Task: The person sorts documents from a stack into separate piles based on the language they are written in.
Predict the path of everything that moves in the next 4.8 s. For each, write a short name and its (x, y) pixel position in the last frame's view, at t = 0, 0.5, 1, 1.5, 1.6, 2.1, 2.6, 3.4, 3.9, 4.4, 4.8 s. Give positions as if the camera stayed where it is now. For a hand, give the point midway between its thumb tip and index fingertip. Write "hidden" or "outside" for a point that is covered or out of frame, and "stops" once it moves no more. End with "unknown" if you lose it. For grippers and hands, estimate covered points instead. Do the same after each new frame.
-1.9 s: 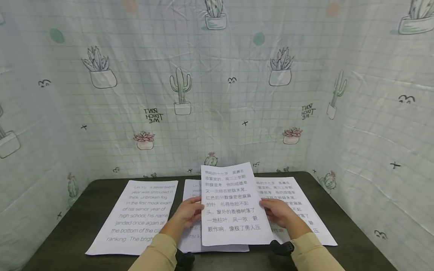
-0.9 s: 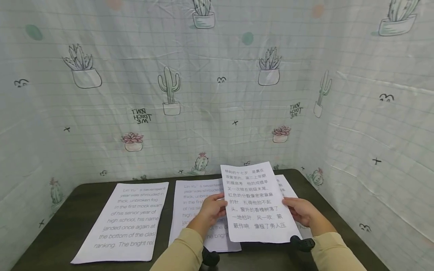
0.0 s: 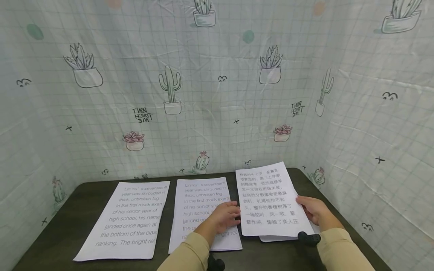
white sheet with English text: (203, 210) (203, 210) (203, 210) (203, 210) (203, 210) (203, 210) (203, 210) (203, 210) (199, 227) (201, 225) (201, 222)
left hand: (246, 206) (250, 209) (241, 203) (199, 199) (193, 198) (179, 199) (178, 204) (183, 215) (184, 221) (183, 219) (186, 215)
right hand: (304, 197) (313, 194) (307, 187) (271, 188) (267, 189) (248, 191) (241, 199) (239, 212) (240, 218) stops

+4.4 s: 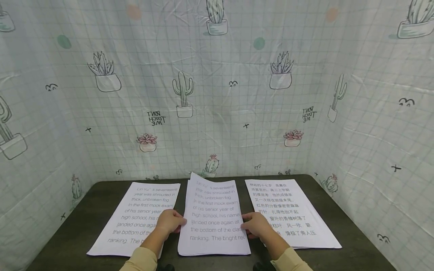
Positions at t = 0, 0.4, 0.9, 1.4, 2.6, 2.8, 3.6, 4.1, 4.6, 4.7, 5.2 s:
white sheet with English text: (214, 214) (214, 213) (213, 199) (201, 197) (155, 200) (148, 203) (139, 214) (139, 218) stops
left hand: (192, 220) (195, 216) (194, 209) (179, 207) (132, 212) (125, 213) (116, 221) (115, 221) (112, 214) (114, 211) (130, 207)
right hand: (249, 222) (249, 221) (249, 213) (238, 208) (194, 211) (188, 213) (176, 223) (174, 228) (177, 223) (179, 221) (191, 215)

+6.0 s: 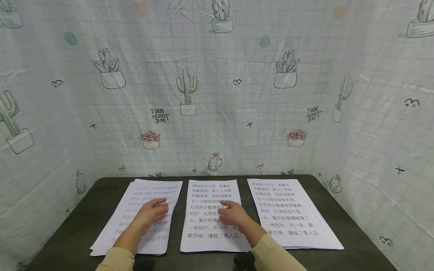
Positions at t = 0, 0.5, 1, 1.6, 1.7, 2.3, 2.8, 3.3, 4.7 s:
white sheet with Chinese text: (214, 213) (214, 213) (214, 213) (216, 213) (216, 213) (215, 213) (215, 212) (215, 212) (217, 197)
left hand: (175, 203) (190, 206) (191, 213) (193, 222) (194, 223) (194, 224) (193, 224) (192, 223) (196, 211)
right hand: (227, 206) (247, 204) (254, 213) (253, 225) (253, 226) (251, 226) (251, 226) (250, 225) (253, 215)

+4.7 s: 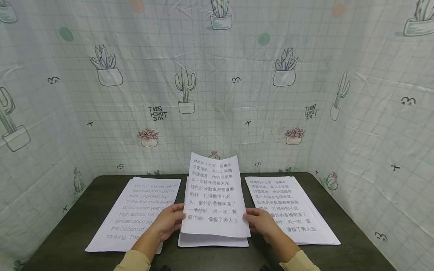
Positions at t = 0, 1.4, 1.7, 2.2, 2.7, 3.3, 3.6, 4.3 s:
white sheet with Chinese text: (216, 195) (255, 189) (264, 190) (276, 194) (285, 201) (286, 207) stops
left hand: (195, 209) (234, 204) (242, 205) (256, 210) (266, 215) (270, 218) (271, 220) (264, 215)
right hand: (251, 212) (292, 206) (301, 207) (317, 210) (326, 214) (328, 216) (328, 218) (331, 214)

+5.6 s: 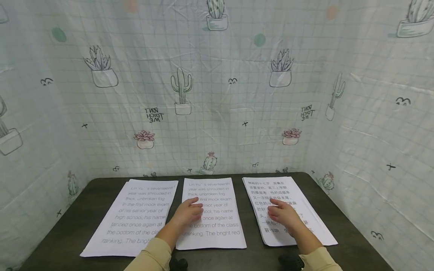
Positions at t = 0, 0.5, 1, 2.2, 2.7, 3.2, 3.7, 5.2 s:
white sheet with English text: (210, 211) (210, 211) (210, 211) (210, 211) (210, 210) (212, 208) (213, 205) (191, 190)
left hand: (208, 203) (186, 203) (185, 207) (190, 223) (189, 222) (190, 218) (191, 214) (168, 207)
right hand: (276, 203) (257, 203) (250, 209) (247, 223) (247, 224) (247, 224) (249, 219) (228, 210)

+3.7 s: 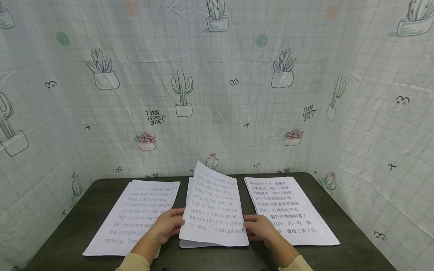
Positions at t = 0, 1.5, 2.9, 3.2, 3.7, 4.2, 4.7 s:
white sheet with English text: (215, 206) (193, 192) (140, 209) (137, 213) (138, 217) stops
left hand: (193, 215) (170, 208) (114, 219) (110, 221) (108, 223) (107, 217) (125, 208)
right hand: (251, 220) (230, 210) (175, 226) (171, 230) (170, 235) (170, 234) (181, 220)

